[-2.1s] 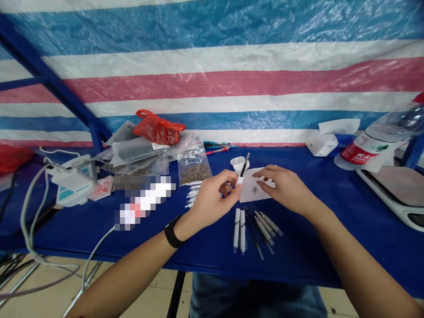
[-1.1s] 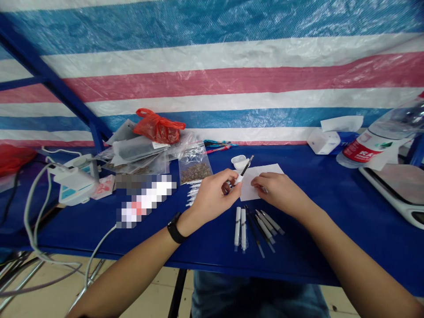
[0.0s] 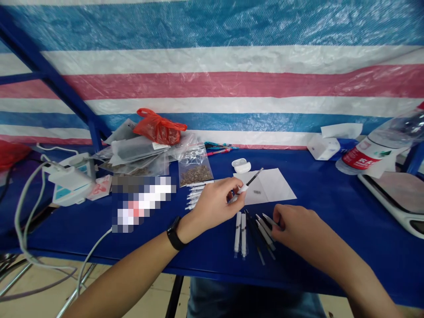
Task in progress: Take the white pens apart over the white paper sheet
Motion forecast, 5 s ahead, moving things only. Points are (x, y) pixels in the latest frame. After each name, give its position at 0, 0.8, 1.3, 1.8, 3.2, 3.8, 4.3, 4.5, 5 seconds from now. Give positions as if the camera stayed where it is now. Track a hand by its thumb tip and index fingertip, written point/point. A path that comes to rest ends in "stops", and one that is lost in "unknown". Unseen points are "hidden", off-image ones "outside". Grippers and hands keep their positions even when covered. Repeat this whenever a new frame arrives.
white pen barrel: (240, 192) (243, 198) (244, 198) (245, 193) (247, 193) (248, 189) (212, 199) (213, 199) (201, 206)
grey pen grip section: (269, 220) (292, 168) (292, 168) (270, 180) (264, 193) (259, 188) (224, 195) stops
left hand: (242, 192)/(240, 195) (244, 198)/(246, 200) (244, 198)/(245, 201) (246, 194)/(249, 195) (246, 195)/(246, 196) (233, 191)/(242, 194) (208, 193)/(209, 194) (210, 195)/(212, 193) (232, 220)/(226, 225)
right hand: (281, 224)/(281, 229) (282, 172)/(289, 170) (282, 173)/(289, 172) (264, 185)/(269, 183) (261, 176)/(274, 205) (257, 175)/(274, 206) (264, 190)/(258, 191) (265, 194)/(259, 200) (263, 191)/(258, 197)

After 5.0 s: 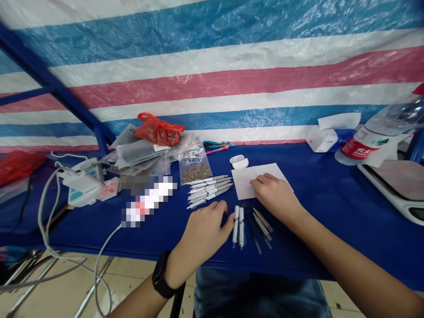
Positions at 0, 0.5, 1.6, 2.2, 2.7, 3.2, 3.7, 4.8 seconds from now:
white pen barrel: (235, 226) (232, 209) (224, 167) (228, 171) (244, 182) (230, 175) (240, 191) (249, 197)
black ink refill: (253, 231) (253, 231) (248, 221) (260, 199) (268, 161) (240, 162) (248, 179) (264, 184)
left hand: (229, 213)/(224, 218) (227, 212)/(226, 214) (225, 169)/(226, 167) (230, 174)/(232, 170) (246, 186)/(249, 183) (238, 169)/(238, 187) (251, 178)/(234, 203) (258, 191)/(235, 216)
right hand: (260, 185)/(255, 191) (262, 184)/(255, 180) (259, 233)/(258, 243) (265, 219)/(271, 226) (251, 174)/(257, 177) (256, 181)/(253, 183) (258, 184)/(256, 188) (269, 176)/(270, 178)

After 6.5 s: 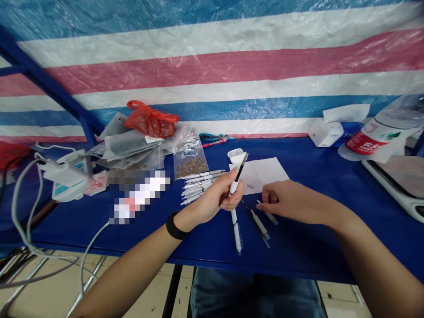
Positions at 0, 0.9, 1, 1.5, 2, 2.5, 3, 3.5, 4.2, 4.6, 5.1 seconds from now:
white pen barrel: (233, 188) (234, 188) (234, 188) (236, 184) (243, 177) (243, 177) (243, 177) (242, 177) (244, 178) (243, 175) (203, 194)
grey pen grip section: (268, 213) (290, 158) (289, 158) (260, 172) (262, 170) (260, 171) (258, 172) (256, 172) (258, 174) (254, 175) (220, 185)
black ink refill: (241, 168) (254, 177) (254, 177) hidden hidden hidden hidden hidden hidden hidden hidden
left hand: (240, 167)/(230, 201) (256, 183)/(227, 197) (256, 183)/(226, 197) (254, 185)/(241, 196) (245, 181)/(248, 175) (244, 179)/(247, 174) (246, 180)/(248, 177) (246, 180)/(248, 178) (246, 181)/(248, 178) (238, 178)/(242, 175) (208, 190)/(212, 185)
right hand: (257, 206)/(269, 210) (294, 159)/(294, 155) (292, 159)/(292, 155) (265, 173)/(263, 168) (263, 173)/(262, 171) (265, 162)/(266, 175) (262, 163)/(267, 174) (261, 166)/(267, 179) (258, 169)/(265, 186) (255, 166)/(272, 190) (248, 219)/(265, 219)

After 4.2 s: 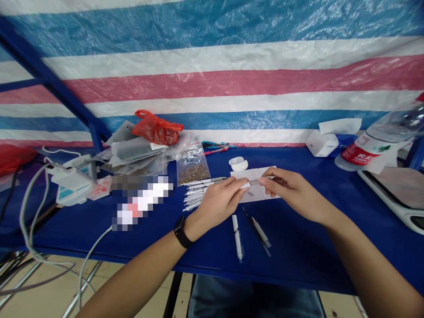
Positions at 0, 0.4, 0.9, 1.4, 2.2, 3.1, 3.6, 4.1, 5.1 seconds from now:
white pen barrel: (244, 185) (244, 183) (206, 199) (216, 204) stops
white pen barrel: (237, 238) (237, 238) (237, 238) (234, 232) (230, 169) (236, 189) (240, 194) (241, 196) (229, 183)
grey pen grip section: (258, 182) (255, 183) (222, 191) (225, 195) stops
grey pen grip section: (260, 231) (260, 231) (260, 231) (262, 215) (265, 193) (256, 209) (310, 169) (302, 178) hidden
black ink refill: (256, 232) (256, 232) (256, 232) (256, 232) (256, 232) (252, 213) (274, 176) (268, 181) (235, 168)
left hand: (247, 188)/(249, 185) (239, 186)/(242, 183) (209, 196)/(213, 192) (232, 231)/(227, 238) (230, 178)/(233, 181) (237, 192)/(242, 192) (250, 193)/(249, 205) (251, 197)/(251, 208) (245, 180)/(240, 197)
right hand: (258, 177)/(265, 193) (255, 175)/(271, 198) (249, 226)/(265, 226) (263, 221)/(268, 220) (253, 195)/(257, 198) (258, 213)/(259, 217) (288, 170)/(292, 171) (285, 173)/(289, 176) (250, 193)/(249, 192)

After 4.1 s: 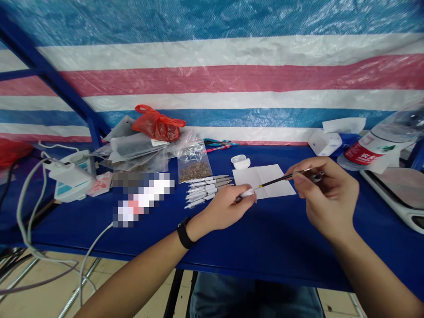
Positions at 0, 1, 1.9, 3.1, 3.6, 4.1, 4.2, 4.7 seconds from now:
white pen barrel: (245, 194) (235, 181) (251, 207) (249, 205) (251, 209) (254, 210) stops
grey pen grip section: (315, 177) hidden (304, 171) (278, 183) (299, 171) (303, 176) stops
black ink refill: (280, 179) (243, 166) (268, 190) (262, 186) (271, 190) (277, 193) stops
left hand: (255, 195)/(254, 206) (251, 178)/(245, 196) (265, 196)/(237, 222) (259, 190)/(240, 220) (268, 196)/(241, 221) (271, 201)/(243, 223) stops
right hand: (292, 172)/(296, 174) (253, 191)/(252, 190) (283, 168)/(282, 178) (263, 184)/(260, 186) (301, 155)/(283, 157) (299, 165)/(291, 182) (299, 165)/(288, 179) (298, 166)/(284, 175)

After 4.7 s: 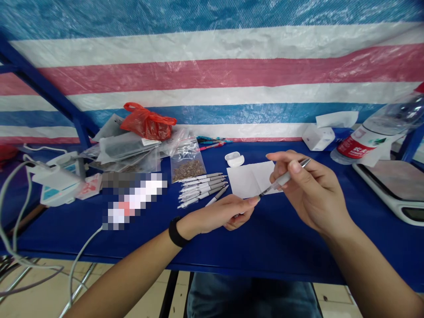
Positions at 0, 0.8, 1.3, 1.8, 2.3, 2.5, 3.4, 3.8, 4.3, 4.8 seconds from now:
white pen barrel: (246, 208) (247, 207) (246, 204) (247, 203) (249, 195) (245, 191) (244, 190) (243, 189) (217, 210) (210, 201)
grey pen grip section: (290, 174) (276, 179) (261, 186) (259, 188) (262, 183) (254, 181) (255, 180) (257, 181) (229, 205) (221, 195)
left hand: (264, 198)/(234, 220) (263, 198)/(233, 219) (262, 208)/(237, 217) (265, 206)/(246, 220) (259, 196)/(259, 208) (256, 194)/(256, 206) (257, 191)/(252, 203) (236, 195)/(246, 187) (208, 212)/(218, 201) (209, 204)/(212, 181)
right hand: (287, 162)/(274, 171) (271, 171)/(259, 176) (250, 182)/(239, 178) (243, 189)/(246, 187) (252, 174)/(270, 194) (253, 171)/(257, 188) (252, 171)/(255, 183) (248, 166)/(262, 191) (260, 158)/(272, 185) (266, 160)/(272, 186)

